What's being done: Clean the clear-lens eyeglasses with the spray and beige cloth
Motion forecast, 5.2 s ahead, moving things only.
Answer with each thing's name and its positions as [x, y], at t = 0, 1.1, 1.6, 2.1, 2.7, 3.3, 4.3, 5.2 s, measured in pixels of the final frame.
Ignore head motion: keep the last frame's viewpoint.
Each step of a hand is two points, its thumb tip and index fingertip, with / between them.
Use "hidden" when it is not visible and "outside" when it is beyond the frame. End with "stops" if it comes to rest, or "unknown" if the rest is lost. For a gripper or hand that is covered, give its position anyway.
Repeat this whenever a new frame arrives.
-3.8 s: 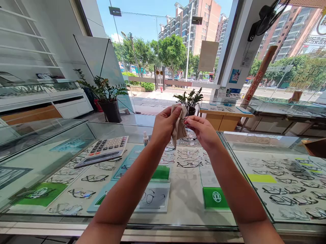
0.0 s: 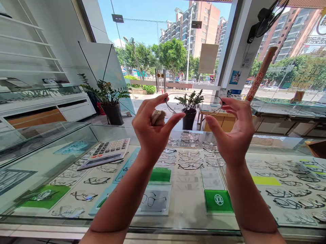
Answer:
beige cleaning cloth: [158, 118] [158, 115] [159, 117] [162, 117] [162, 117] [164, 114] [165, 116] [163, 117]
thin dark-rimmed eyeglasses: [194, 104] [194, 107] [189, 105] [188, 106] [187, 106] [192, 104] stops
right hand: [208, 117]/[220, 99] [209, 114]/[217, 99] [205, 114]/[211, 102] [202, 114]/[208, 103] [201, 116]/[205, 106] [204, 115]/[212, 101] [200, 119]/[210, 105] [204, 116]/[214, 102]

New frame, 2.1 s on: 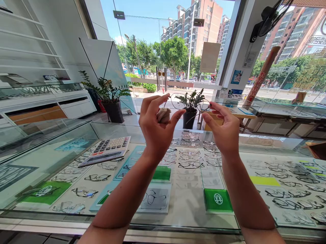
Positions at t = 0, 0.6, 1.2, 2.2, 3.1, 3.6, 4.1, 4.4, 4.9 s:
thin dark-rimmed eyeglasses: [190, 104] [189, 105] [194, 103] [192, 104] [194, 105] [198, 107] [190, 103] [188, 103] [191, 104]
left hand: [184, 111]/[173, 97] [183, 111]/[173, 98] [184, 110]/[174, 96] [184, 110]/[171, 96] [186, 110]/[171, 100] [189, 111]/[178, 102] [184, 111]/[169, 98] stops
right hand: [204, 113]/[210, 102] [203, 115]/[207, 105] [206, 114]/[215, 100] [202, 118]/[213, 104] [206, 115]/[217, 101] [206, 117]/[220, 99] [205, 115]/[213, 101] [203, 115]/[209, 102] [204, 114]/[213, 101]

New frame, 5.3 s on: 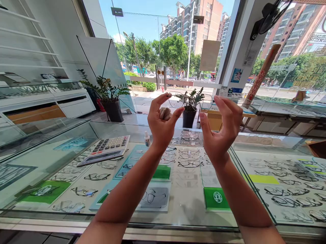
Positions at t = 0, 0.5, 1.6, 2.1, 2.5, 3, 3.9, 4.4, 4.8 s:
beige cleaning cloth: [165, 114] [163, 118] [164, 113] [163, 115] [167, 119] [165, 117] [178, 146] [170, 117] [166, 114]
thin dark-rimmed eyeglasses: [192, 102] [189, 101] [190, 102] [192, 104] [193, 105] [192, 106] [201, 121] [191, 131] [183, 141]
left hand: [185, 108]/[171, 96] [182, 111]/[165, 95] [187, 110]/[169, 92] [186, 108]/[168, 94] [185, 108]/[172, 98] [186, 109]/[172, 95] [193, 118]/[190, 122] [182, 117]/[176, 119] [177, 116]/[171, 121]
right hand: [206, 116]/[214, 97] [215, 109]/[213, 98] [216, 106]/[209, 101] [219, 107]/[212, 101] [195, 112]/[192, 122] [202, 114]/[200, 113] [197, 125]/[196, 116] [197, 129]/[196, 131] [192, 140]/[191, 142]

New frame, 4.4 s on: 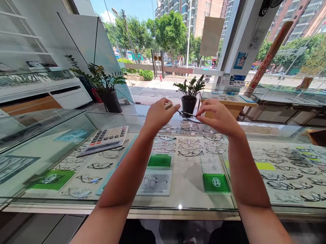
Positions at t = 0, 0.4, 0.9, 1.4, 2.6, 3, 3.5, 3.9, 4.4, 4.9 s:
beige cleaning cloth: [168, 105] [163, 102] [165, 103] [166, 104] [161, 99] [163, 121] [167, 116] [166, 101] [161, 98] [160, 96]
thin dark-rimmed eyeglasses: [189, 116] [182, 130] [185, 136] [189, 138] stops
clear pink-framed eyeglasses: hidden hidden hidden [187, 133] [191, 105] [188, 99] [189, 102] [188, 104] [189, 101] [191, 105]
left hand: [181, 106]/[174, 108] [175, 104]/[168, 110] [177, 104]/[170, 109] [179, 106]/[172, 110] [175, 99]/[169, 107] [187, 105]/[184, 108] [189, 107]/[182, 111] [179, 102]/[177, 105] [170, 95]/[172, 96] [171, 92]/[173, 98]
right hand: [197, 118]/[196, 120] [191, 130]/[190, 132] [191, 135]/[190, 136] [191, 134]/[190, 136] [195, 107]/[192, 106] [194, 109]/[184, 106] [191, 105]/[191, 107] [194, 107]/[196, 110] [198, 109]/[200, 112] [203, 108]/[205, 113]

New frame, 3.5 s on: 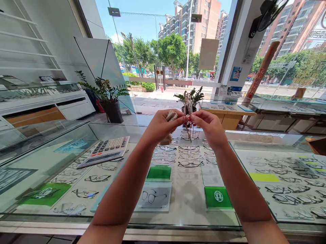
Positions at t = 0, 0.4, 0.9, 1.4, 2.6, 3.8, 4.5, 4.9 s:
beige cleaning cloth: [169, 127] [168, 114] [163, 111] [162, 110] [141, 119] [161, 153] [167, 145] [169, 146]
clear pink-framed eyeglasses: [188, 114] [188, 116] [189, 114] [191, 117] [223, 121] [207, 134] [188, 146] [189, 145]
small spray bottle: hidden hidden hidden hidden hidden [159, 141] [170, 148] [172, 149]
left hand: [189, 119]/[182, 123] [180, 114]/[178, 117] [171, 108]/[174, 108] [172, 106]/[175, 111] [153, 119]/[151, 119] [168, 137]/[166, 135] [179, 141]/[175, 151] [181, 144]/[176, 152]
right hand: [191, 117]/[191, 119] [194, 119]/[195, 122] [197, 121]/[199, 123] [201, 121]/[204, 124] [230, 115]/[225, 119] [209, 136]/[209, 136] [189, 149]/[190, 150] [190, 148]/[191, 149]

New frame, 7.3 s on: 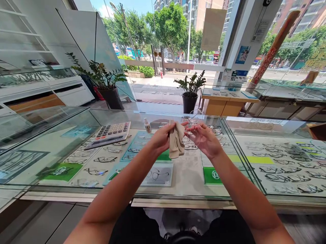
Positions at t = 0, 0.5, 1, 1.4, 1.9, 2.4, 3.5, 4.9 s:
beige cleaning cloth: [176, 142] [182, 147] [194, 134] [194, 132] [200, 136] [198, 145] [189, 139] [173, 119]
clear pink-framed eyeglasses: [192, 132] [190, 133] [206, 119] [212, 118] [217, 120] [211, 132] [224, 143] [191, 103]
left hand: [177, 122]/[185, 123] [182, 127]/[187, 131] [194, 141]/[193, 136] [193, 138]/[192, 140] [195, 152]/[192, 148] [192, 159]/[190, 156] [185, 128]/[178, 131] [180, 101]/[176, 110]
right hand: [198, 126]/[199, 130] [192, 131]/[192, 132] [209, 120]/[206, 123] [214, 118]/[212, 120] [220, 122]/[218, 124] [211, 133]/[211, 135] [231, 136]/[231, 137] [194, 99]/[193, 102]

